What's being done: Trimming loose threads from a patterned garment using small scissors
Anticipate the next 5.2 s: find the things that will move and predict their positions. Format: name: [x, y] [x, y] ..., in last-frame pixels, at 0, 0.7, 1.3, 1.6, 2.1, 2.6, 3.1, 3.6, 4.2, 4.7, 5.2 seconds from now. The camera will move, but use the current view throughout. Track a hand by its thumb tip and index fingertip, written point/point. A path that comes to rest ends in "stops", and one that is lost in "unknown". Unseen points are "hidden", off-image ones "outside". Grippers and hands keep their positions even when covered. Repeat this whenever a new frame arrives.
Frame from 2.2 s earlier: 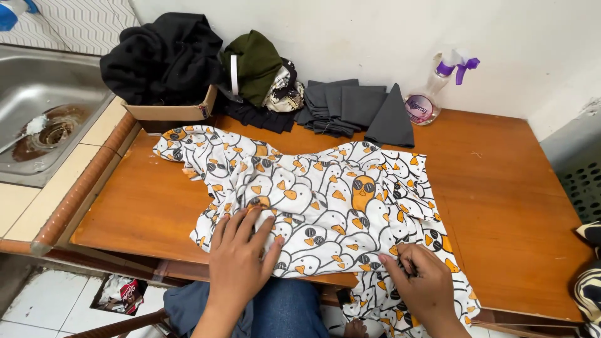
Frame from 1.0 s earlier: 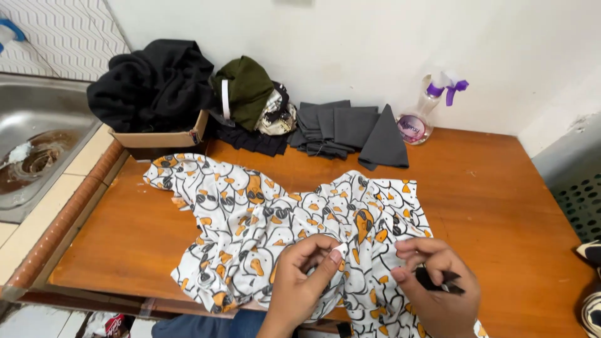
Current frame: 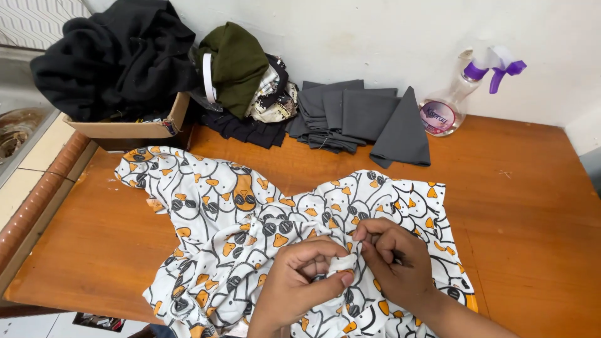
small black thread scissors: [394, 256] [405, 265] [403, 265] [401, 257] [382, 254] stops
left hand: [351, 277]/[348, 257] [357, 277]/[356, 257] [359, 271]/[359, 259] [355, 268]/[356, 256] [345, 255]/[349, 244] stops
right hand: [366, 244]/[391, 262] [373, 274]/[371, 252] [369, 258]/[370, 258] [376, 249]/[372, 251] [366, 253]/[368, 233] [364, 257]/[366, 238] [362, 256]/[365, 239] [362, 255]/[363, 239] [361, 254]/[364, 237] stops

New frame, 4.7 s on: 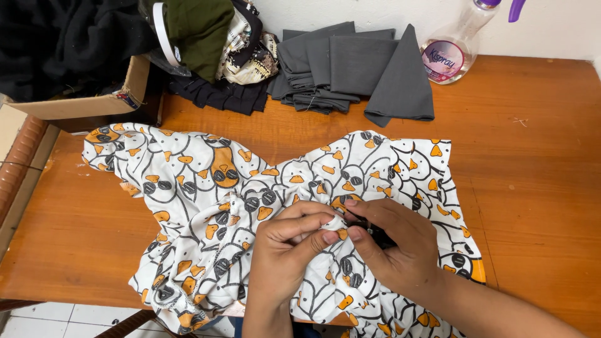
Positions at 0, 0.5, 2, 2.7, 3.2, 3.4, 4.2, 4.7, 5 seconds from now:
small black thread scissors: [370, 229] [372, 231] [376, 230] [367, 228] [367, 232] [364, 236] stops
left hand: [337, 235]/[337, 219] [336, 233]/[335, 220] [337, 233]/[336, 219] [325, 233]/[326, 224] [325, 234]/[325, 225] [325, 234]/[327, 225] stops
right hand: [352, 228]/[351, 207] [350, 227]/[351, 206] [353, 225]/[354, 204] [346, 226]/[346, 206] [344, 228]/[343, 207] [343, 230]/[339, 213] stops

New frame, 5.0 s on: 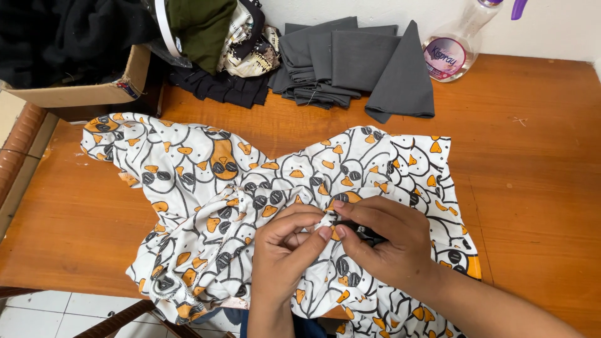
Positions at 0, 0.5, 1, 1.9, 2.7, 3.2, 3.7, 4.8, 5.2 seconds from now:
small black thread scissors: [362, 230] [363, 224] [362, 230] [353, 227] [364, 232] [353, 228] [354, 229] [375, 231] [386, 211]
left hand: [329, 231]/[326, 222] [330, 229]/[332, 225] [329, 229]/[328, 220] [327, 227]/[326, 216] [325, 226]/[325, 215] [326, 227]/[324, 218] [326, 227]/[324, 216] [335, 231]/[339, 222] [331, 229]/[334, 223]
right hand: [341, 222]/[339, 207] [342, 221]/[344, 200] [339, 228]/[343, 208] [338, 227]/[338, 214] [342, 224]/[343, 213] [336, 228]/[338, 217] [337, 227]/[338, 218] [334, 230]/[334, 220] [359, 206]/[355, 210]

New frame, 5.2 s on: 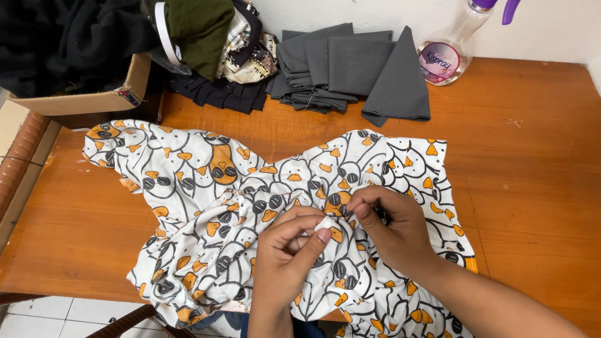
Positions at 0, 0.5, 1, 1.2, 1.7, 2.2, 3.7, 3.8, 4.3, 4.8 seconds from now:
small black thread scissors: [381, 213] [377, 222] [362, 237] [369, 234] [376, 227] [374, 222] [344, 224] stops
right hand: [355, 209]/[351, 212] [344, 216]/[341, 215] [371, 227]/[340, 223] [353, 218]/[345, 223] [342, 222]/[336, 209] [379, 234]/[351, 218] [349, 224]/[351, 228] stops

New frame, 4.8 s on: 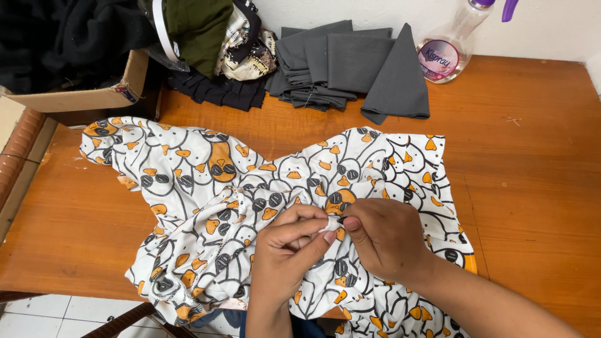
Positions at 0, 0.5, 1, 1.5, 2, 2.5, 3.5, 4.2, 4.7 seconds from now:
small black thread scissors: [344, 220] [343, 221] [343, 221] [344, 219] [341, 222] [368, 223] [351, 217] [338, 222] [338, 221]
right hand: [350, 218]/[352, 225] [349, 219]/[351, 227] [350, 220]/[351, 226] [351, 218]/[352, 227] [347, 221]/[350, 227] [356, 235]/[341, 215] [354, 222]/[350, 215] [340, 223]/[344, 217] [341, 220]/[345, 219]

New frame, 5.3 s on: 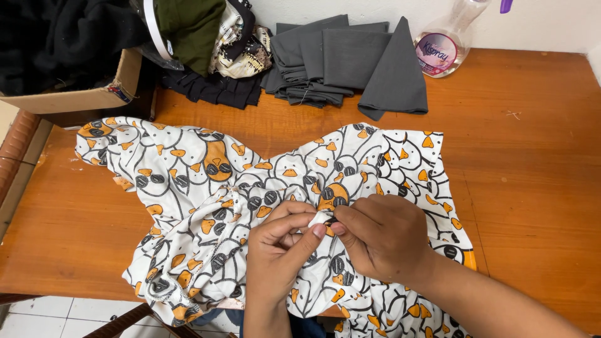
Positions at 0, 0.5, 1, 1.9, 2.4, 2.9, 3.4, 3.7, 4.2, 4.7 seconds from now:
small black thread scissors: [332, 221] [333, 222] [333, 222] [337, 220] [384, 190] [378, 186] [394, 174] [381, 203] [369, 217] [362, 224]
left hand: [322, 229]/[322, 218] [324, 229]/[323, 218] [323, 228]/[323, 217] [320, 225]/[325, 220] [318, 223]/[326, 222] [305, 216]/[312, 224] [304, 219]/[311, 206] [320, 228]/[320, 202] [327, 223]/[325, 218] [336, 226]/[320, 233]
right hand: [335, 221]/[339, 217] [335, 221]/[339, 218] [337, 220]/[340, 218] [343, 221]/[343, 220] [364, 174]/[355, 195] [354, 185]/[350, 202] [360, 169]/[362, 175] [350, 222]/[339, 197] [333, 222]/[330, 226] [330, 226]/[331, 232]

